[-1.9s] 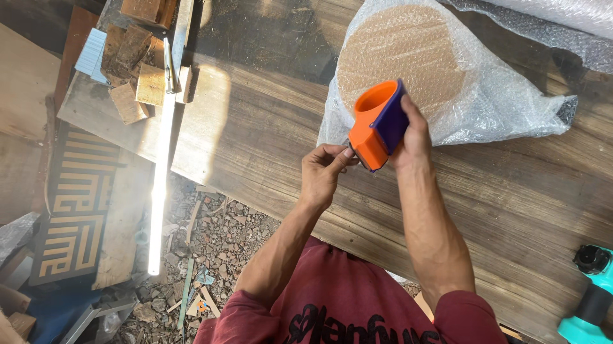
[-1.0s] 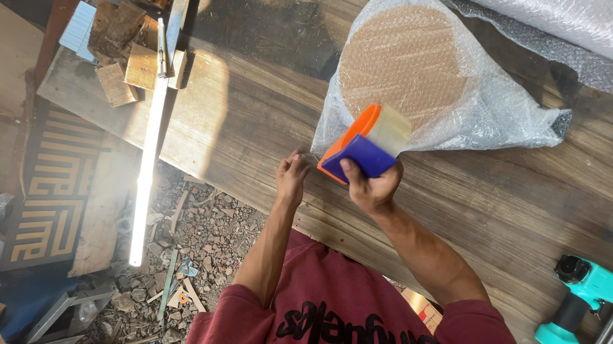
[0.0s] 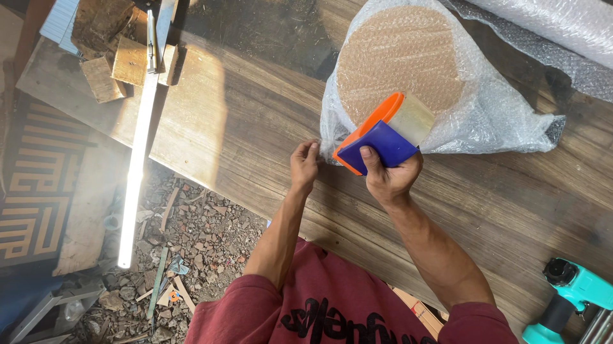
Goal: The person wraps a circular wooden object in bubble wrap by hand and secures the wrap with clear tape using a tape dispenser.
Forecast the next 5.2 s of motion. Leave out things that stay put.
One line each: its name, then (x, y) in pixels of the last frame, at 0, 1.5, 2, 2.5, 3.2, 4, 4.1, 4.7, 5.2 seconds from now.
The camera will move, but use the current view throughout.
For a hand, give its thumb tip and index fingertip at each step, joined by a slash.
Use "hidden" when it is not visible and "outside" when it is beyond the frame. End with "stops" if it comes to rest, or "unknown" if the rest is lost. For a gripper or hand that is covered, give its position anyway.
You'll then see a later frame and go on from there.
orange and blue tape dispenser: (385, 136) (463, 22) (444, 15) (409, 9) (497, 146) (441, 191) (442, 191) (460, 186) (434, 128)
left hand: (316, 143)/(317, 142) (354, 121)/(359, 98) (392, 88)/(389, 84) (395, 80)/(396, 82) (386, 93)/(390, 78) (387, 86)/(386, 64) (388, 79)/(387, 64) (413, 111)/(399, 84) (378, 164)/(383, 158)
right hand: (364, 146)/(376, 142) (438, 21)/(456, 27) (403, 29)/(431, 25) (369, 29)/(396, 29) (471, 131)/(495, 139) (423, 180)/(437, 183) (425, 180)/(438, 183) (458, 164)/(463, 168) (447, 98)/(448, 109)

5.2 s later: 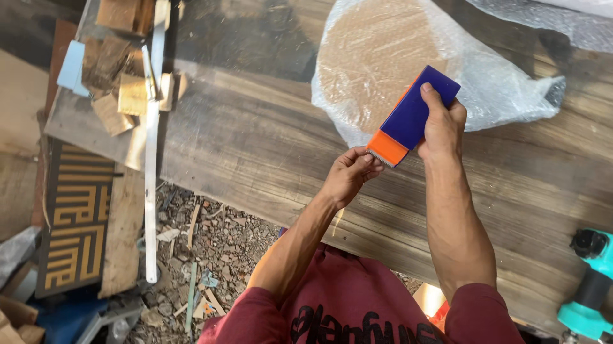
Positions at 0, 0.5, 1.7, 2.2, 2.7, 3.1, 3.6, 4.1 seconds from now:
orange and blue tape dispenser: (415, 115) (387, 118) (404, 104) (413, 52) (389, 38) (397, 34) (474, 35) (477, 155)
left hand: (369, 158)/(373, 151) (354, 156)/(354, 157) (366, 144)/(367, 145) (368, 131)/(356, 123) (377, 100)/(378, 107) (373, 97)/(377, 105) (379, 104)/(368, 72) (391, 106)/(381, 75)
right hand: (421, 83)/(426, 94) (392, 86)/(396, 98) (389, 117)/(411, 102) (399, 54)/(419, 40) (362, 60)/(386, 42) (366, 55)/(391, 60) (429, 58)/(463, 56) (456, 145)/(478, 146)

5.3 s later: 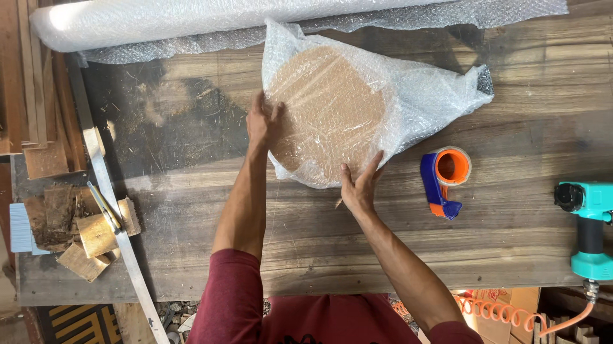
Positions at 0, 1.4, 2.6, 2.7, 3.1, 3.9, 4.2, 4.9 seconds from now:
bubble-wrapped round wooden object: (328, 115) (339, 161) (349, 157) (349, 157) (343, 161) (347, 159) (344, 162) (350, 165)
left hand: (282, 104)/(264, 89) (344, 222)/(327, 223) (264, 203)/(263, 203) (270, 204)/(268, 205) (269, 200)/(268, 206) (303, 187)/(311, 180) (306, 199)/(310, 184) (333, 213)/(317, 198)
right hand: (343, 166)/(381, 150) (367, 148)/(383, 113) (282, 229)/(281, 192) (280, 226)/(283, 191) (281, 228)/(280, 204) (301, 192)/(306, 177) (309, 192)/(311, 176) (417, 167)/(440, 158)

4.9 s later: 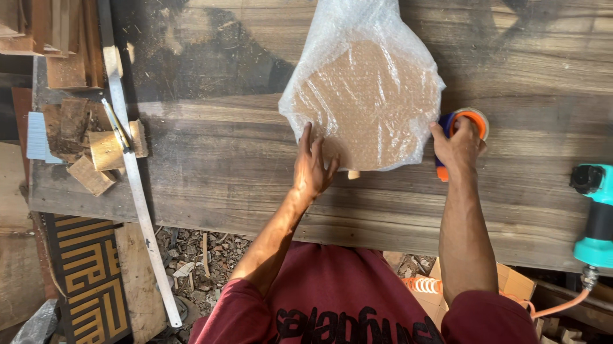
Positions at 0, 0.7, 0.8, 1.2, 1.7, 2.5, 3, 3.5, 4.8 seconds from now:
orange and blue tape dispenser: (460, 136) (447, 135) (419, 128) (319, 99) (314, 100) (316, 105) (333, 99) (379, 61) (332, 35)
left hand: (337, 157)/(323, 139) (377, 152)/(336, 122) (370, 153)/(330, 120) (357, 158)/(324, 125) (356, 170)/(337, 163) (331, 137)/(282, 120) (330, 144)/(295, 123) (331, 140)/(298, 119) (325, 98)/(331, 103)
right hand: (431, 126)/(456, 120) (425, 132)/(441, 128) (403, 122)/(416, 118) (320, 78)/(331, 80) (307, 102)/(321, 96) (311, 101)/(325, 94) (331, 95)/(345, 89) (373, 57)/(393, 50) (306, 53)/(328, 55)

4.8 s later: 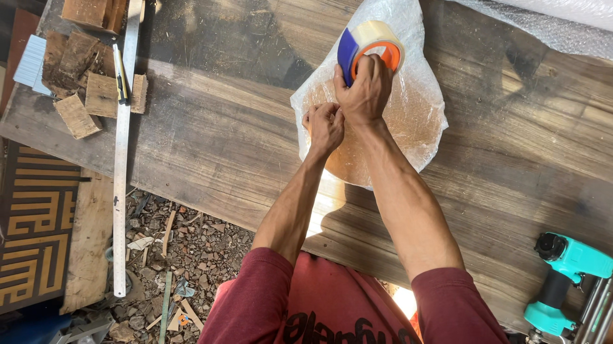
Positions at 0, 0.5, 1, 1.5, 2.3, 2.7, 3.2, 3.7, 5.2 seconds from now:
orange and blue tape dispenser: (367, 53) (367, 50) (376, 59) (385, 70) (476, 112) (451, 152) (461, 150) stops
left hand: (340, 111)/(344, 117) (337, 112)/(339, 122) (335, 104)/(338, 111) (339, 105)/(336, 121) (343, 116)/(346, 116) (346, 116)/(347, 114) (344, 112)/(347, 111) (339, 125)/(330, 83) (319, 88)/(314, 75)
right hand: (337, 62)/(357, 70) (336, 57)/(352, 64) (356, 55)/(368, 58) (374, 65)/(386, 65) (444, 109)/(459, 112) (450, 132)/(463, 129) (354, 119)/(353, 106) (358, 123)/(358, 117) (417, 138)/(445, 128)

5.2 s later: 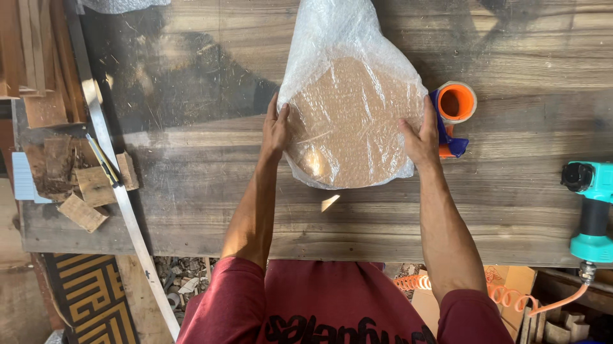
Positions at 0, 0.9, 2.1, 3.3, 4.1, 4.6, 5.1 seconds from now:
bubble-wrapped round wooden object: (354, 120) (335, 133) (351, 103) (332, 138) (541, 140) outside outside
left hand: (286, 104)/(276, 91) (289, 141)/(250, 133) (314, 74)/(287, 52) (264, 131)/(243, 126) (467, 104)/(428, 57) outside outside
right hand: (400, 118)/(425, 97) (348, 103)/(376, 69) (349, 173)/(369, 116) (384, 106)/(387, 99) outside outside outside

